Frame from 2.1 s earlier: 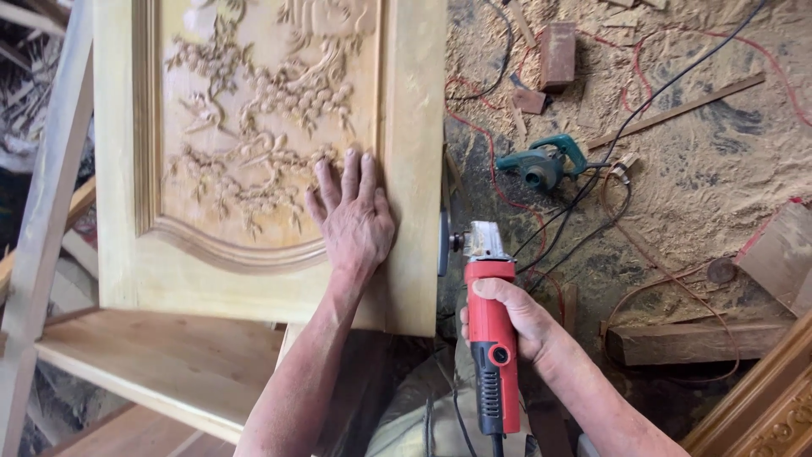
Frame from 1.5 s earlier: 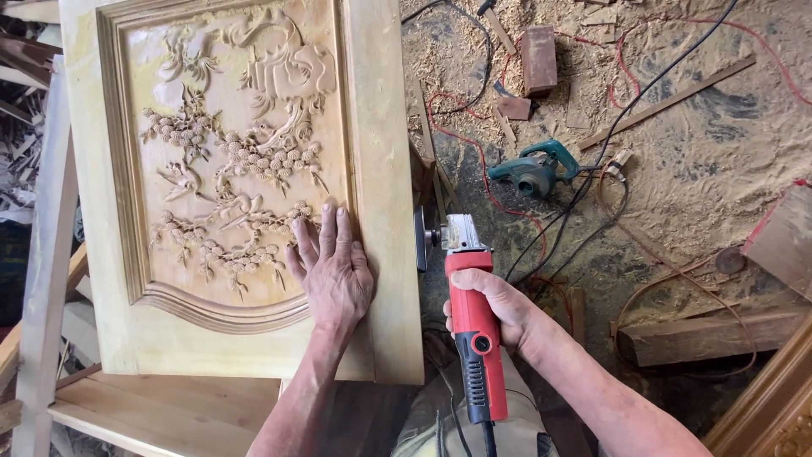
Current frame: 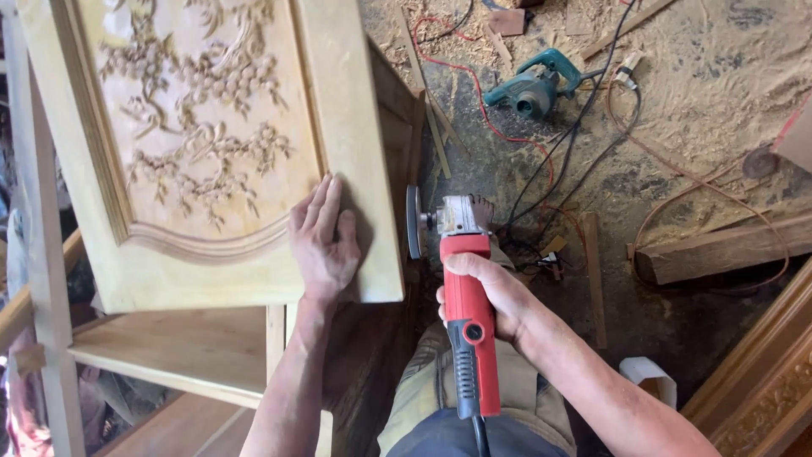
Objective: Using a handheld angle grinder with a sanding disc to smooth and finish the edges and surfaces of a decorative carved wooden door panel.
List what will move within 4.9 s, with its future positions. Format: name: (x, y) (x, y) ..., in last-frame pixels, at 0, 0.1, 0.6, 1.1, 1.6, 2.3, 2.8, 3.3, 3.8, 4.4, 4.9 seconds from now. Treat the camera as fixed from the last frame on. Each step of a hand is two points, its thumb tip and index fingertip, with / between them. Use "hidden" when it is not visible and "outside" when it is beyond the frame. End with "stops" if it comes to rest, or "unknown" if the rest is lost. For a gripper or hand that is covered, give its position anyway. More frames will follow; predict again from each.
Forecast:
red angle grinder with sanding disc: (468, 298) (467, 318) (460, 347) (451, 228) (443, 70) (439, 184) (429, 96) outside outside outside (426, 76)
carved wooden door panel: (203, 89) (199, 95) (185, 101) (185, 62) (184, 49) (176, 49) (173, 21) (174, 11) outside outside (173, 20)
left hand: (347, 213)/(341, 181) (348, 211)/(340, 180) (351, 213)/(336, 179) (350, 211)/(339, 180) (342, 211)/(336, 184) (303, 6)/outside (315, 24)/outside (316, 17)/outside (309, 7)/outside (311, 16)/outside (314, 21)/outside
right hand: (445, 264)/(446, 276) (442, 284)/(443, 298) (438, 311)/(443, 326) (428, 192)/(434, 211) (419, 30)/(421, 61) (418, 148)/(422, 170) (401, 57)/(405, 87) outside outside outside (396, 36)/(398, 67)

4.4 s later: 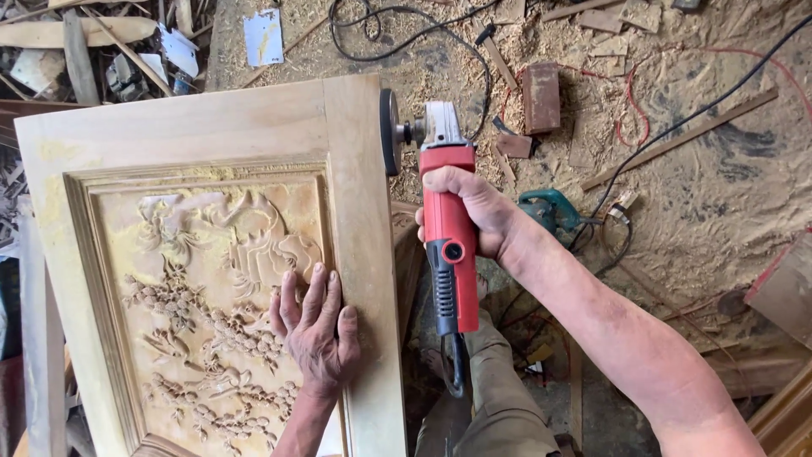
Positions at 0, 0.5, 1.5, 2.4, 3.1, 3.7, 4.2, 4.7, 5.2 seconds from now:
red angle grinder with sanding disc: (449, 216) (453, 376) (443, 240) (459, 409) outside outside (474, 222) (485, 124) (470, 193)
carved wooden door panel: (222, 305) (216, 328) (215, 306) (215, 337) (216, 373) (207, 369) (212, 315) (221, 302) (221, 304)
left hand: (348, 307)/(337, 276) (349, 303)/(336, 272) (345, 311)/(331, 276) (348, 302)/(334, 265) (347, 379)/(342, 347) (342, 388)/(339, 349) (343, 382)/(342, 349) (335, 374)/(343, 350) (335, 382)/(343, 349)
right hand: (430, 186)/(425, 194) (429, 345)/(426, 348) (421, 211)/(419, 213) (439, 377)/(439, 377) outside outside/(487, 453) (473, 261)/(479, 212) (462, 100)/(455, 95) (454, 160)/(434, 182)

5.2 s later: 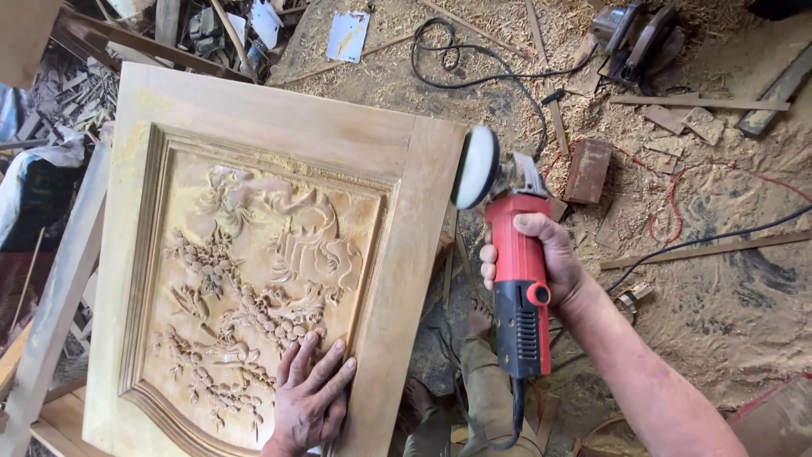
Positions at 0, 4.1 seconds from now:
red angle grinder with sanding disc: (520, 260) (779, 353)
carved wooden door panel: (260, 286) (220, 295)
left hand: (339, 391)/(356, 363) (176, 456)/outside
right hand: (516, 227)/(488, 239) (785, 362)/(748, 352)

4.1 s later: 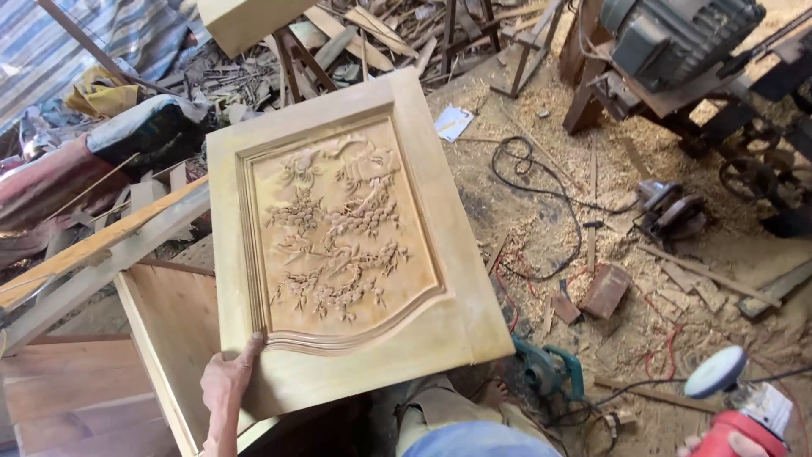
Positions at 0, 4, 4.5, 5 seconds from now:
red angle grinder with sanding disc: (742, 429) hidden outside outside
carved wooden door panel: (336, 235) (350, 263) (346, 248) (343, 234)
left hand: (258, 330)/(239, 362) (229, 332)/(231, 363) unknown

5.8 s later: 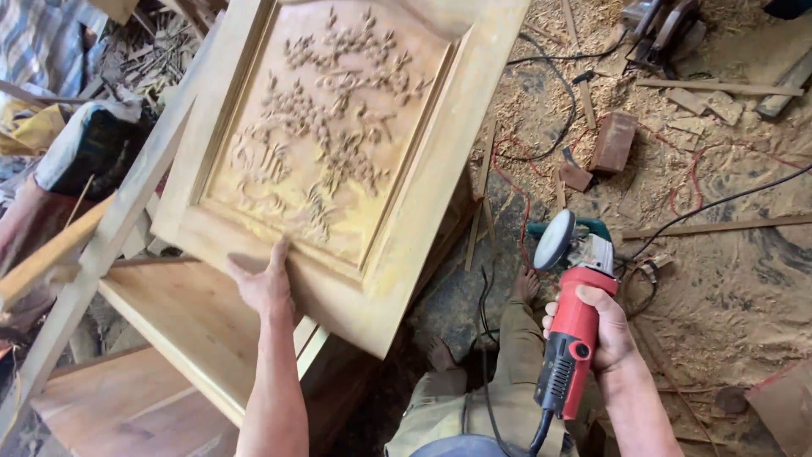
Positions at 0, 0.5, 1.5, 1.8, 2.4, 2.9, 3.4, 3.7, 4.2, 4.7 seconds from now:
red angle grinder with sanding disc: (579, 320) (610, 372) (394, 450) (393, 441) (429, 382) (467, 326) (454, 343) (415, 403) (399, 449) (425, 392)
carved wooden door panel: (327, 121) (328, 161) (334, 188) (329, 183) (333, 170) (337, 155) (334, 157) (320, 178) (332, 168) (357, 139)
left hand: (285, 243)/(228, 257) (273, 278)/(222, 281) (339, 267)/(319, 240) (338, 269)/(319, 242) (337, 268)/(318, 243) (340, 277)/(320, 246) (339, 276)/(319, 246) (338, 270)/(319, 242) (336, 269)/(316, 241) (426, 183)/(410, 156)
right hand: (576, 290)/(558, 295) (618, 343)/(593, 346) (399, 411)/(389, 420) (397, 404)/(387, 415) (432, 346)/(420, 359) (465, 289)/(452, 304) (454, 305)/(440, 319) (417, 366)/(405, 378) (407, 412)/(393, 427) (431, 359)/(424, 373)

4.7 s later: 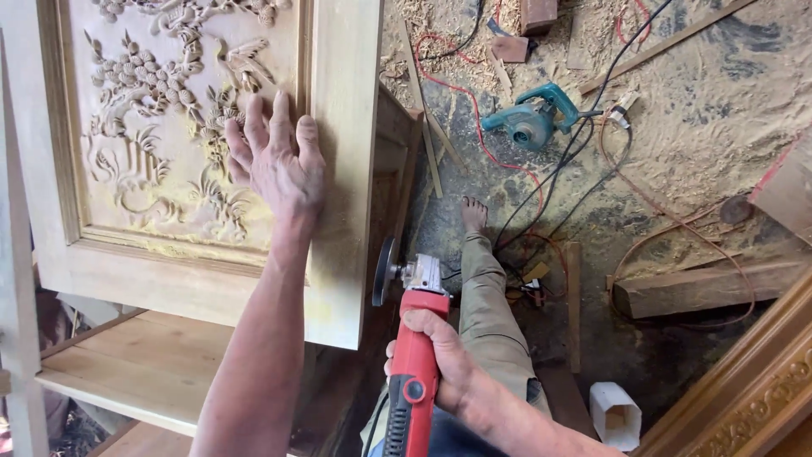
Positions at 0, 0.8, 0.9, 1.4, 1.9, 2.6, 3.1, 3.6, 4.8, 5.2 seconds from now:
red angle grinder with sanding disc: (415, 355) (417, 281) (420, 261) (433, 164) (443, 222) (430, 162) (440, 89) (450, 28) outside (452, 6)
carved wooden door panel: (190, 95) (182, 59) (185, 57) (197, 56) (186, 70) (181, 20) (189, 14) outside outside (182, 3)
left hand: (309, 118)/(282, 92) (325, 132)/(297, 105) (326, 134)/(298, 108) (332, 142)/(301, 109) (326, 128)/(302, 106) (326, 3)/outside (337, 21)/outside (344, 23)/outside stops
right hand: (408, 319)/(408, 335) (405, 243)/(400, 260) (408, 224)/(403, 244) (413, 118)/(409, 145) (428, 173)/(422, 197) (417, 122)/(414, 147) (427, 47)/(424, 76) outside/(422, 21) outside outside/(426, 2)

